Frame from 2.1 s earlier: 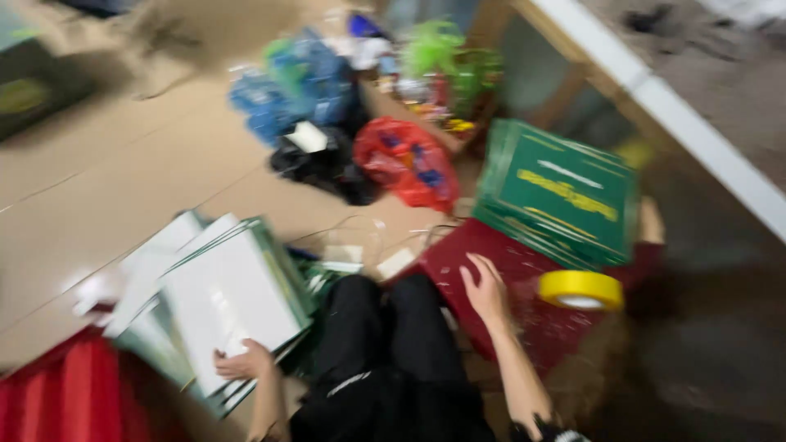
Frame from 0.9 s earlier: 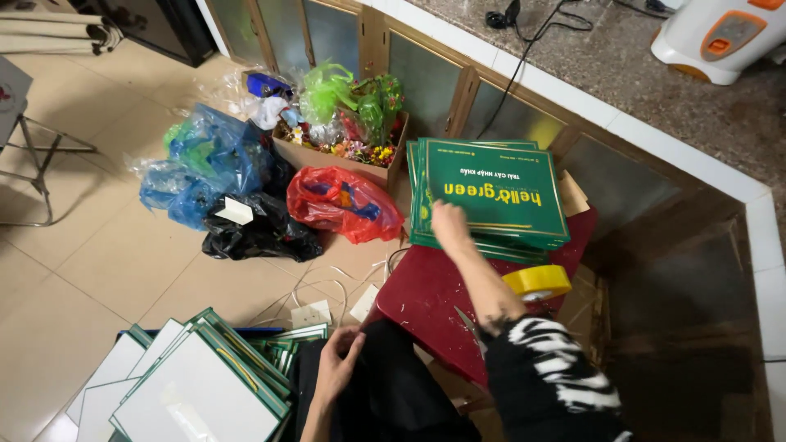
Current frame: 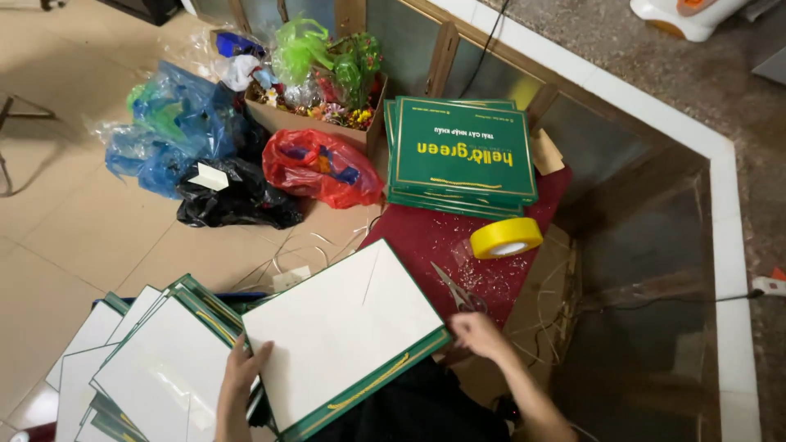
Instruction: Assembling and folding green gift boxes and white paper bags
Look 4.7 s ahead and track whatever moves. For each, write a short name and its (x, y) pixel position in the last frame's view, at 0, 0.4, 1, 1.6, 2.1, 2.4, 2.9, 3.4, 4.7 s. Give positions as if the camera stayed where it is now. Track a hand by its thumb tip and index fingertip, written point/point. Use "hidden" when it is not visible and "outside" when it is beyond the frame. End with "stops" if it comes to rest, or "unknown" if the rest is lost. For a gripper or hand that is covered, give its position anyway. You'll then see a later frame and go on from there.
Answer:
yellow tape roll: (506, 238) (506, 238) (503, 237) (511, 223) (503, 226) (495, 225) stops
metal scissors: (461, 295) (453, 297) (521, 273) (516, 269) (503, 281) (482, 298) (460, 286) (461, 276) (461, 276)
green and white paper bag: (344, 338) (339, 332) (343, 321) (343, 321) (343, 321) (343, 321) (343, 321) (343, 321) (329, 321)
left hand: (267, 346)/(255, 329) (359, 273)/(348, 248) (468, 249)/(463, 251) (379, 257)/(369, 267) (392, 254)/(384, 261) (391, 255)/(382, 262) (370, 257)/(373, 249) (366, 274)/(356, 234) (284, 326)/(241, 325)
right hand: (454, 326)/(451, 327) (462, 315)/(463, 295) (517, 290)/(522, 277) (512, 280)/(516, 267) (497, 294)/(496, 290) (488, 307)/(468, 312) (449, 297)/(455, 297) (404, 307)/(417, 242) (358, 286)/(361, 265)

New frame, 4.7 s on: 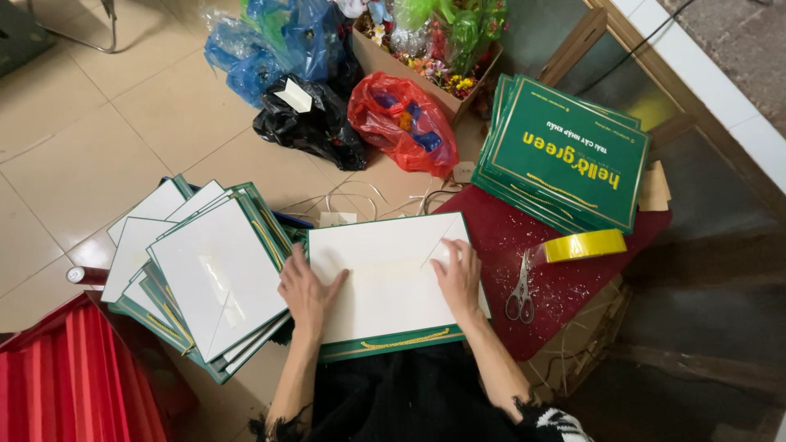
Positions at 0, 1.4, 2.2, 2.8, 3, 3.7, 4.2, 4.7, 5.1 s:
metal scissors: (521, 292) (521, 292) (521, 292) (521, 292) (521, 292) (521, 292) (525, 292) (565, 328) (590, 288)
green and white paper bag: (391, 282) (251, 251) stops
green and white paper bag: (569, 153) (569, 153) (578, 163) (557, 80) (416, 231) (405, 294) (420, 288) stops
left hand: (348, 271)/(309, 255) (270, 267)/(260, 260) (446, 275)/(452, 262) (377, 213)/(363, 189) (308, 222)/(314, 205) (346, 273)/(333, 237) (525, 256)/(525, 234) (555, 259)/(541, 263) (548, 264)/(533, 264)
right hand: (426, 259)/(437, 240) (480, 226)/(489, 208) (497, 164)/(518, 162) (636, 198)/(627, 202) (567, 247)/(566, 244) (522, 353)/(515, 346) (518, 319)/(529, 310) (570, 349)/(569, 327) (584, 298)/(588, 284)

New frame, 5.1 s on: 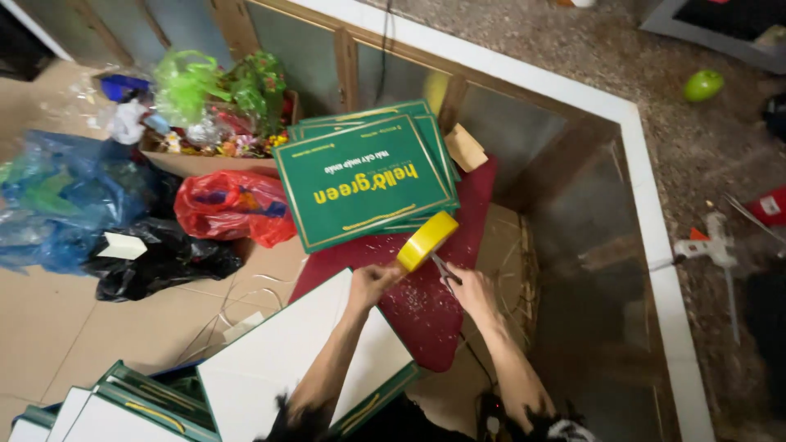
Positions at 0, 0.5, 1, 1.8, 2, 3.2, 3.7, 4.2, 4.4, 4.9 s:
yellow tape roll: (427, 242) (454, 232) (430, 250) (436, 242) stops
metal scissors: (445, 273) (461, 262) (464, 294) (414, 303) (408, 305) (381, 318) stops
green and white paper bag: (307, 362) (307, 362) (307, 362) (307, 362) (307, 362) (307, 362) (303, 368) (305, 360) (267, 367) outside
left hand: (400, 275)/(391, 281) (298, 343)/(297, 350) (304, 330)/(299, 334) (265, 347)/(260, 323) (219, 351)/(260, 353) (242, 389)/(210, 376) (235, 381)/(211, 377) (235, 368)/(227, 372) (195, 399)/(186, 400) outside
right hand: (450, 280)/(447, 265) (463, 270)/(463, 258) (468, 305)/(467, 298) (407, 324)/(416, 305) (415, 318)/(412, 302) (349, 321)/(349, 319) (343, 325)/(348, 323) (255, 407)/(243, 377) (305, 348)/(295, 324) (319, 330)/(313, 306)

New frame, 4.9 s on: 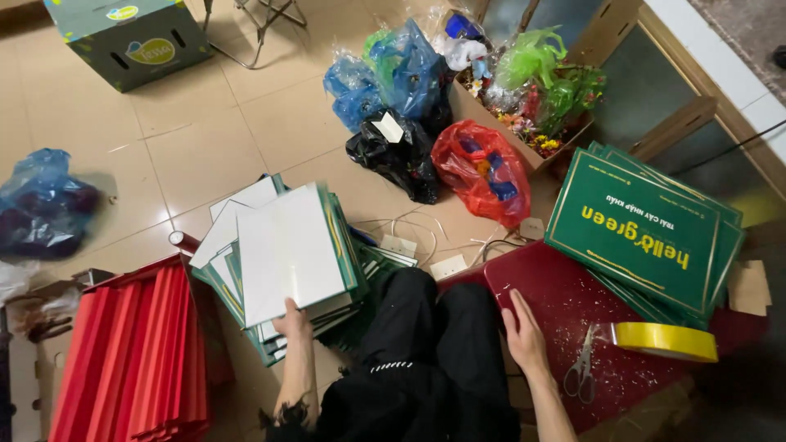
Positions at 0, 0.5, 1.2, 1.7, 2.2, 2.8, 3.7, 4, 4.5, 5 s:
yellow tape roll: (663, 343) (663, 343) (663, 343) (663, 343) (663, 343) (646, 347) (712, 350) (691, 343) (645, 329) (646, 326)
metal scissors: (582, 367) (582, 367) (582, 367) (582, 367) (583, 369) (598, 381) (657, 376) (653, 376) (632, 381) (584, 379)
green and white paper bag: (292, 252) (312, 260) stops
green and white paper bag: (635, 230) (635, 230) (615, 222) (472, 243) (449, 328) (461, 327) stops
left hand: (283, 302)/(276, 305) (358, 266)/(356, 262) (445, 288)/(446, 279) (394, 268)/(388, 251) (401, 313)/(388, 254) (597, 344)/(592, 331) (531, 278)/(518, 277) (522, 272)/(514, 271) (509, 279)/(499, 279) (512, 279)/(502, 278)
right hand: (504, 313)/(511, 292) (546, 266)/(566, 247) (559, 244)/(566, 221) (548, 333)/(556, 306) (572, 388)/(596, 380) (590, 406)/(597, 381) (642, 381)/(654, 376) (640, 380)/(652, 374) (623, 387)/(633, 383) (589, 387)/(551, 371)

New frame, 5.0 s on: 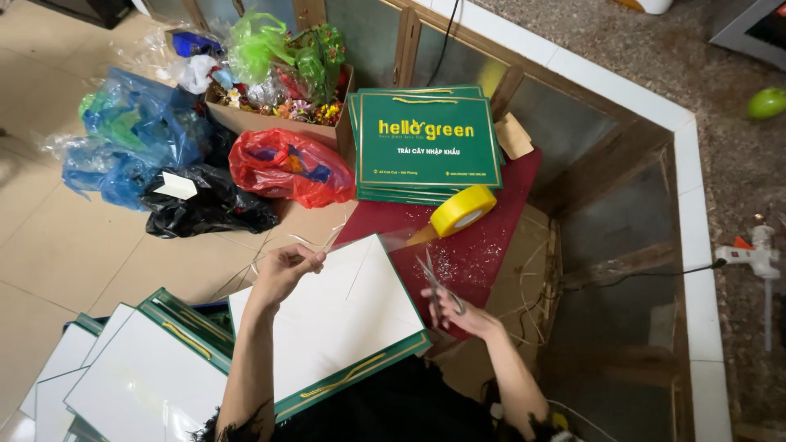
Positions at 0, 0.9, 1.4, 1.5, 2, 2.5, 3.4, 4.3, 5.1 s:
metal scissors: (438, 286) (416, 269) (426, 269) (420, 266) stops
green and white paper bag: (329, 325) (329, 325) (329, 325) (329, 325) (329, 325) (329, 325) (327, 314) (174, 304) (150, 358)
left hand: (325, 257)/(320, 262) (303, 250)/(297, 254) (269, 255)/(273, 245) (285, 255)/(291, 250) (253, 255)/(283, 261) (286, 315)/(265, 286) (273, 323)/(238, 314) (160, 388)/(156, 390) (233, 302)/(232, 300)
right hand: (441, 290)/(423, 295) (404, 283)/(416, 279) (436, 289)/(440, 278) (424, 283)/(427, 271) (324, 309)/(330, 265) (363, 293)/(355, 288) (370, 282)/(373, 269) (385, 269)/(380, 247) (373, 204)/(377, 181)

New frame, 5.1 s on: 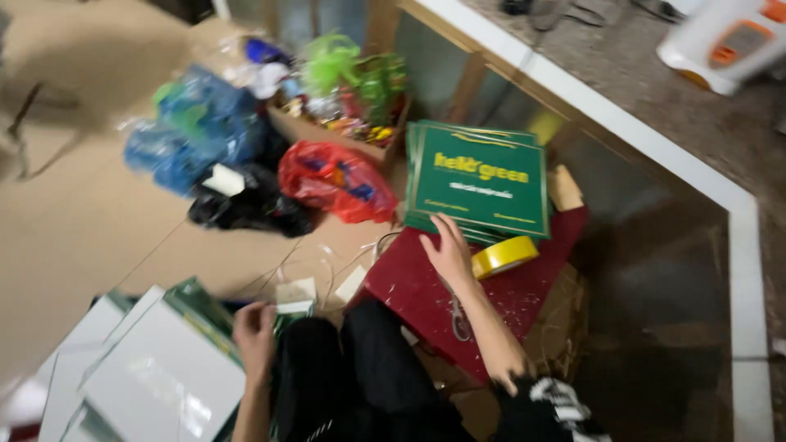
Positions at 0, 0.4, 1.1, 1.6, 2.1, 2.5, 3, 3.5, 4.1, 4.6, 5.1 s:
yellow tape roll: (505, 258) (505, 258) (505, 258) (505, 258) (505, 258) (505, 258) (505, 258) (497, 259) (548, 260) (516, 265) (514, 266)
metal scissors: (459, 317) (459, 317) (459, 317) (459, 317) (459, 317) (459, 317) (465, 313) (524, 308) (539, 295) (529, 307) (490, 331)
green and white paper bag: (480, 179) (480, 179) (490, 184) (505, 165) (315, 256) (346, 358) (357, 349) stops
left hand: (269, 312)/(268, 309) (405, 282)/(403, 274) (370, 301)/(370, 294) (357, 316)/(357, 307) (260, 300)/(243, 304) (292, 389)/(258, 374) (455, 281)/(440, 259) (463, 275)/(457, 277) (390, 302)/(384, 304) (378, 301)/(374, 301) (376, 303)/(370, 304)
right hand: (424, 239)/(432, 217) (421, 222)/(427, 201) (419, 218)/(412, 205) (435, 178)/(432, 177) (449, 296)/(455, 269) (470, 342)/(469, 332) (462, 334)/(472, 317) (521, 340)/(518, 317) (529, 308)/(533, 296) (518, 314)/(523, 303) (494, 331)/(461, 332)

